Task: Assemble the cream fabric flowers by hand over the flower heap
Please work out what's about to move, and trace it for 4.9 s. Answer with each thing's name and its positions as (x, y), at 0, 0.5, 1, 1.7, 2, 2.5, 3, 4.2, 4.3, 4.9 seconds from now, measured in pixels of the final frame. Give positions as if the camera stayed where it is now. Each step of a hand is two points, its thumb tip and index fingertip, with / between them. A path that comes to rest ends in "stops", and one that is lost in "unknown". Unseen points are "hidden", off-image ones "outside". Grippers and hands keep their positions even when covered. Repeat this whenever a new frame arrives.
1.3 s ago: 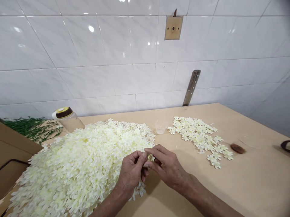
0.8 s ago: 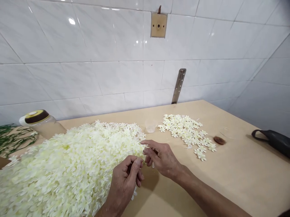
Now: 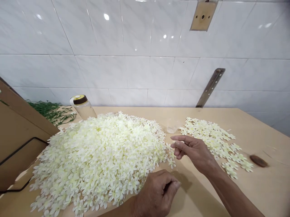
cream fabric flower: hidden hidden hidden (172, 165) (165, 149) (167, 152) (166, 147) (163, 150) (162, 150) (164, 154)
left hand: (177, 183)/(178, 193) (177, 183)/(177, 193) (178, 184)/(178, 193) (172, 176)/(174, 181) (164, 160)/(163, 154) (168, 152)/(167, 154) (167, 148)/(164, 151) (162, 148)/(163, 157) stops
right hand: (175, 141)/(172, 140) (178, 137)/(174, 139) (179, 138)/(175, 143) (169, 145)/(174, 157) (168, 149)/(166, 150) (168, 146)/(170, 158) (169, 149)/(170, 154) (165, 152)/(162, 151) (165, 151)/(163, 152) (165, 149)/(164, 152)

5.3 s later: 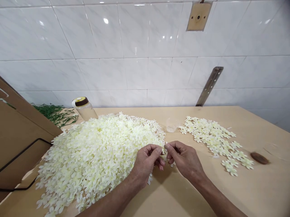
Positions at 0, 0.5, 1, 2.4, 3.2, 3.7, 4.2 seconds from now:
cream fabric flower: (164, 151) (165, 146) (161, 146) (163, 150) stops
right hand: (166, 145)/(167, 153) (170, 140)/(170, 153) (169, 142)/(169, 145) (167, 146)/(168, 155) (163, 149)/(164, 151) (164, 149)/(163, 152) (166, 148)/(165, 153)

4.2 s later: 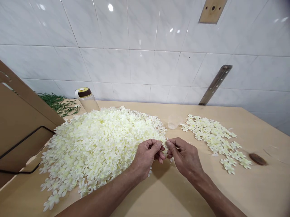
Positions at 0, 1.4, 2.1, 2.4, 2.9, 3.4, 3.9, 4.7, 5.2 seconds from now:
right hand: (168, 143)/(167, 148) (166, 144)/(164, 146) (167, 143)/(168, 150) (169, 140)/(165, 142) (166, 145)/(166, 154) (166, 146)/(163, 152) (166, 146)/(167, 155) (167, 144)/(168, 157) (166, 144)/(165, 146)

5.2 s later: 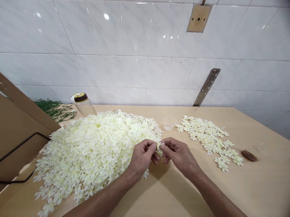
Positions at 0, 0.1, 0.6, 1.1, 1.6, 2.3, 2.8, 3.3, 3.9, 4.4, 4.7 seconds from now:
left hand: (159, 143)/(158, 148) (159, 143)/(158, 148) (162, 147)/(160, 144) (160, 145)/(158, 143) (157, 143)/(154, 141) (155, 141)/(153, 139) (158, 142)/(157, 147) (158, 142)/(157, 147) (159, 142)/(158, 148) stops
right hand: (161, 145)/(161, 147) (162, 143)/(161, 148) (165, 140)/(163, 141) (161, 146)/(159, 146) (166, 139)/(166, 143) (162, 145)/(160, 140) (159, 148)/(159, 144) (161, 147)/(158, 145) (162, 146)/(160, 148) (160, 147)/(160, 147) (162, 145)/(162, 148)

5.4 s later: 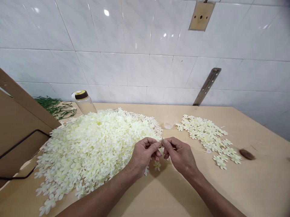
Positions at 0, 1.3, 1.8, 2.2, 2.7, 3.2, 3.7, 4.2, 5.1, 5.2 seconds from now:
left hand: (161, 142)/(158, 145) (159, 142)/(157, 147) (157, 139)/(156, 143) (160, 143)/(158, 147) (159, 140)/(156, 146) (165, 146)/(162, 153) (164, 145)/(160, 151) (162, 143)/(158, 149) stops
right hand: (164, 141)/(162, 147) (166, 126)/(167, 127) (171, 124)/(167, 126) (162, 145)/(160, 148) (168, 145)/(169, 150) (165, 151)/(166, 151) (168, 142)/(169, 144) (165, 145)/(165, 153) (164, 145)/(168, 158) (165, 144)/(167, 155)

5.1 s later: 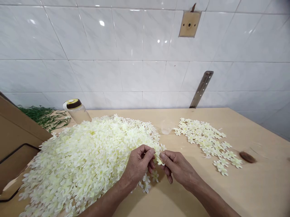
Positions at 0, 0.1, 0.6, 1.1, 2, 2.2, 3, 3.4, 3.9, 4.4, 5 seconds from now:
left hand: (156, 150)/(154, 158) (157, 151)/(155, 158) (161, 153)/(160, 163) (159, 153)/(158, 162) (154, 148)/(154, 156) (154, 148)/(154, 155) (153, 146)/(153, 154) (157, 150)/(156, 158) (159, 153)/(159, 161) (158, 152)/(157, 159) (159, 154)/(158, 158)
right hand: (161, 154)/(165, 168) (161, 153)/(165, 165) (163, 150)/(162, 157) (161, 156)/(157, 154) (158, 162)/(162, 167) (157, 162)/(159, 172) (166, 150)/(162, 155) (164, 153)/(164, 157) (163, 152)/(159, 154) (162, 156)/(159, 150) (163, 155)/(162, 158)

